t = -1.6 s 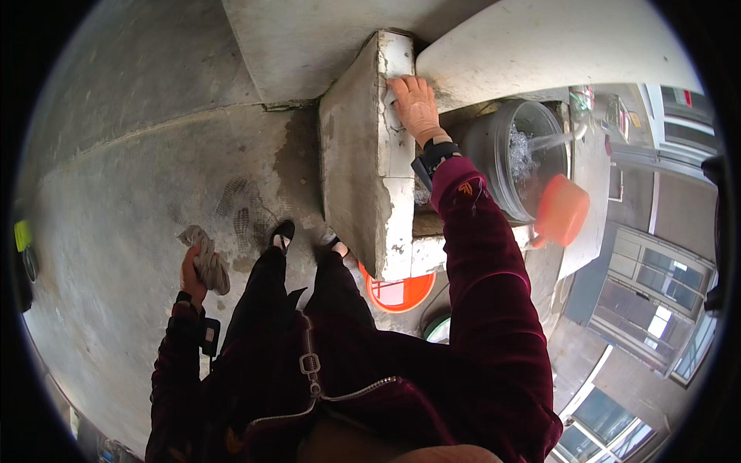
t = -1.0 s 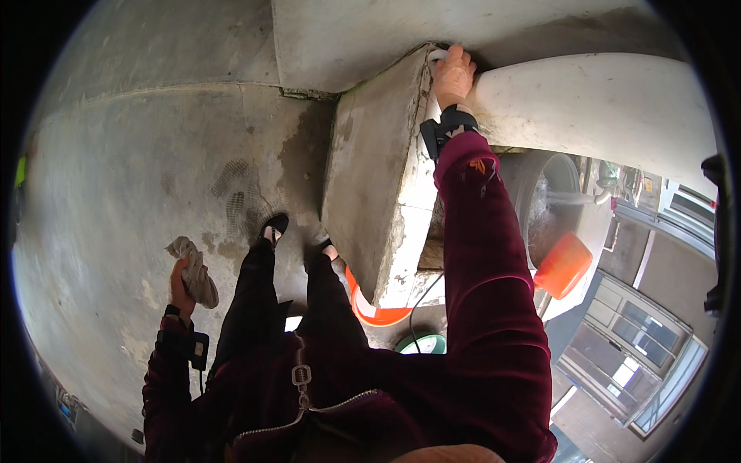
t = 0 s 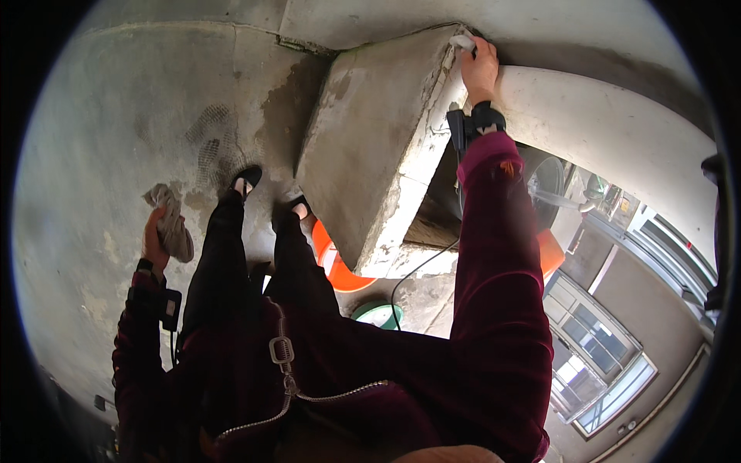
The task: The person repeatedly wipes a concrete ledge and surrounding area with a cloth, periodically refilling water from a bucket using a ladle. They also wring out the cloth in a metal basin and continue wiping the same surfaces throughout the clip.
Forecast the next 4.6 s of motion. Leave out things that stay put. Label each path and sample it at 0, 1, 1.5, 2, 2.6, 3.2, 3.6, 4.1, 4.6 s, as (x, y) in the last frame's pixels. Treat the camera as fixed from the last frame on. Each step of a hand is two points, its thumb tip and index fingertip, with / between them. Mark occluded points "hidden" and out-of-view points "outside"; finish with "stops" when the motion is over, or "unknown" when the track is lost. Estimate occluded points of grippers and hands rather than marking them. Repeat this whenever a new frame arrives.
bunched grey cloth: (171, 222) (163, 221) (173, 204) (167, 199) (169, 189) (206, 172) (223, 192) (230, 194) (223, 207)
small light grey rag: (464, 43) (471, 46) (414, 162) (394, 219) (393, 199) (435, 273) (464, 270) (391, 285) (425, 259)
left hand: (161, 207)/(172, 203) (152, 204)/(165, 199) (164, 185)/(177, 184) (158, 180)/(171, 177) (166, 159)/(178, 154) (220, 146)/(230, 145) (239, 164)/(245, 161) (248, 170)/(255, 167) (236, 180)/(243, 179)
right hand: (463, 50)/(469, 37) (473, 50)/(478, 46) (426, 174)/(425, 152) (404, 230)/(404, 208) (396, 207)/(403, 192) (430, 281)/(444, 276) (459, 275)/(468, 273) (391, 292)/(402, 287) (421, 269)/(432, 266)

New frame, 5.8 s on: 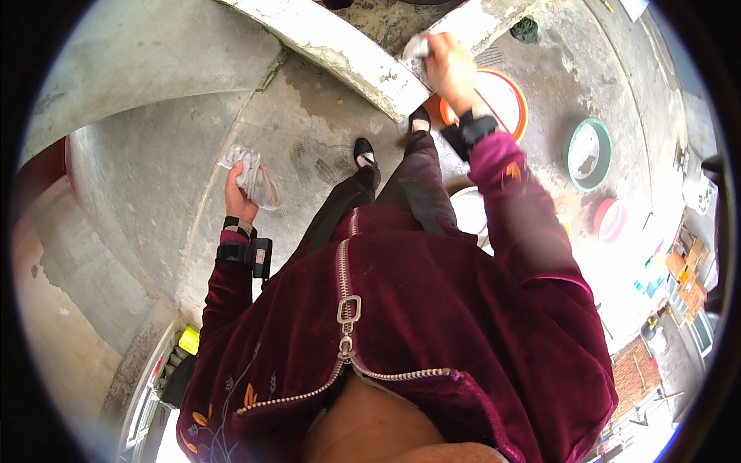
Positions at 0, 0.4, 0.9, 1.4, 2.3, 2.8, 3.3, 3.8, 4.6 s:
bunched grey cloth: (254, 177) (256, 178) (254, 177) (255, 179) (268, 178) (274, 177) (286, 195) (289, 190) (271, 181)
small light grey rag: (417, 49) (398, 104) (432, 63) (436, 25) (444, 48) (448, 52) (448, 52) (448, 52) (462, 32)
left hand: (238, 164)/(250, 157) (241, 165)/(253, 157) (241, 164)/(252, 157) (241, 166)/(252, 159) (251, 169)/(261, 161) (256, 171)/(263, 164) (266, 185)/(275, 178) (265, 181)/(273, 173) (254, 167)/(263, 160)
right hand: (430, 58)/(424, 44) (405, 107)/(399, 92) (432, 69)/(440, 39) (439, 24)/(437, 12) (453, 46)/(450, 26) unknown

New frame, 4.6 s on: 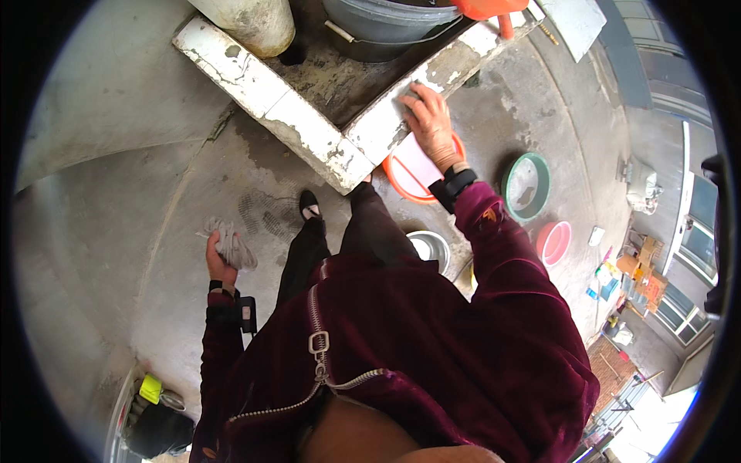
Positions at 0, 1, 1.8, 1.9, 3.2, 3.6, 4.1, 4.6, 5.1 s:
bunched grey cloth: (232, 245) (218, 246) (208, 245) (206, 246) (232, 257) (234, 255) (233, 259) (237, 267) (241, 270)
small light grey rag: (408, 102) (397, 90) (384, 119) (397, 110) (247, 102) (317, 157) (279, 101) (244, 35) (253, 31)
left hand: (215, 232)/(222, 225) (204, 235)/(214, 227) (197, 232)/(206, 225) (195, 234)/(204, 227) (218, 246)/(229, 240) (219, 243)/(229, 236) (218, 251)/(226, 242) (223, 264)/(231, 255) (226, 267)/(235, 259)
right hand: (411, 115)/(405, 99) (399, 105)/(387, 93) (377, 134)/(370, 127) (386, 120)/(380, 112) (260, 115)/(248, 113) (332, 172)/(317, 174) (283, 102)/(267, 109) (243, 39)/(227, 33) (239, 33)/(230, 29)

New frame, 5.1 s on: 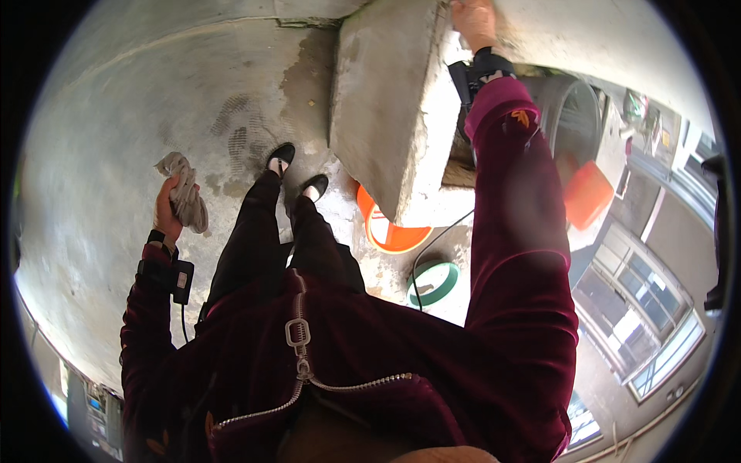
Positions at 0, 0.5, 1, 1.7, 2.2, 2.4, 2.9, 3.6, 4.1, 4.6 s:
bunched grey cloth: (185, 192) (190, 183) (192, 194) (198, 187) (177, 198) (186, 190) (185, 154) (204, 160) (231, 171) (251, 184)
small light grey rag: (456, 12) (425, 137) outside (438, 86) (419, 178) (445, 79) (432, 111) (487, 223) (466, 234) (480, 217)
left hand: (173, 177)/(186, 171) (178, 168)/(192, 161) (180, 180)/(193, 173) (185, 170)/(198, 162) (163, 180)/(178, 177) (174, 177)/(188, 171) (177, 136)/(190, 127) (206, 135)/(222, 135) (241, 147)/(253, 143) (265, 163)/(276, 156)
right hand: (457, 3)/outside (431, 157)/(428, 134) outside (439, 97)/(444, 71) (422, 191)/(418, 168) (447, 92)/(449, 75) (425, 124)/(435, 106) (482, 221)/(491, 217) (459, 234)/(471, 232) (472, 216)/(487, 211)

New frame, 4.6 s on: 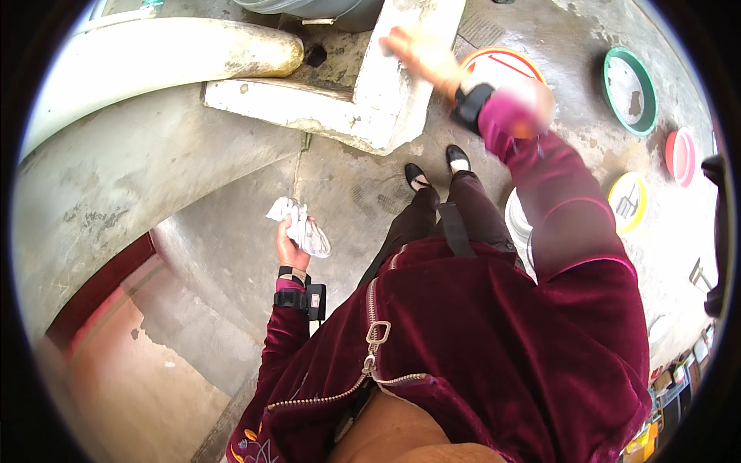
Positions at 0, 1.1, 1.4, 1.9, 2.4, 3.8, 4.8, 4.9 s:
bunched grey cloth: (301, 227) (319, 238) (322, 236) (327, 234) stops
small light grey rag: (394, 49) (357, 52) (365, 108) (375, 114) (371, 76) (374, 79) (412, 25) (406, 29)
left hand: (288, 217)/(297, 208) (303, 229)/(314, 220) (308, 228)/(320, 220) (312, 226)/(321, 217) (316, 230)/(325, 220) stops
right hand: (398, 55)/(385, 41) (360, 50)/(355, 42) (370, 88)/(366, 99) (380, 86)/(380, 89) (408, 120)/(387, 103) (395, 47)/(390, 53) (412, 23)/(406, 16) (404, 27)/(400, 19)

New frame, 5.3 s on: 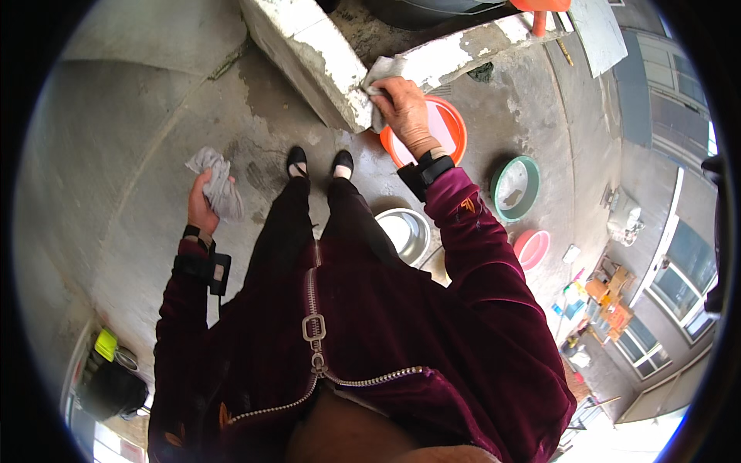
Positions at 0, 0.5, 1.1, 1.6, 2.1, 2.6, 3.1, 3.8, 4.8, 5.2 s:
bunched grey cloth: (218, 183) (219, 181) (230, 177) (241, 173) (246, 165) (317, 190) (357, 234) (406, 220) (478, 185) (476, 185)
small light grey rag: (381, 79) (408, 67) (447, 59) (383, 173) (436, 223) (513, 202) (566, 171) (616, 76) outside outside
left hand: (205, 171)/(218, 163) (208, 165)/(222, 161) (225, 157)/(235, 150) (238, 151)/(249, 147) (246, 141)/(258, 141) (316, 167)/(323, 170) (355, 212)/(359, 211) (397, 201)/(399, 197) (470, 175)/(468, 169) (463, 177)/(460, 169)
right hand: (376, 100)/(378, 88) (390, 84)/(391, 77) (439, 59)/(443, 55) (389, 158)/(381, 146) (446, 216)/(446, 202) (527, 200)/(517, 186) (577, 168)/(569, 157) (623, 67)/(619, 61) outside outside

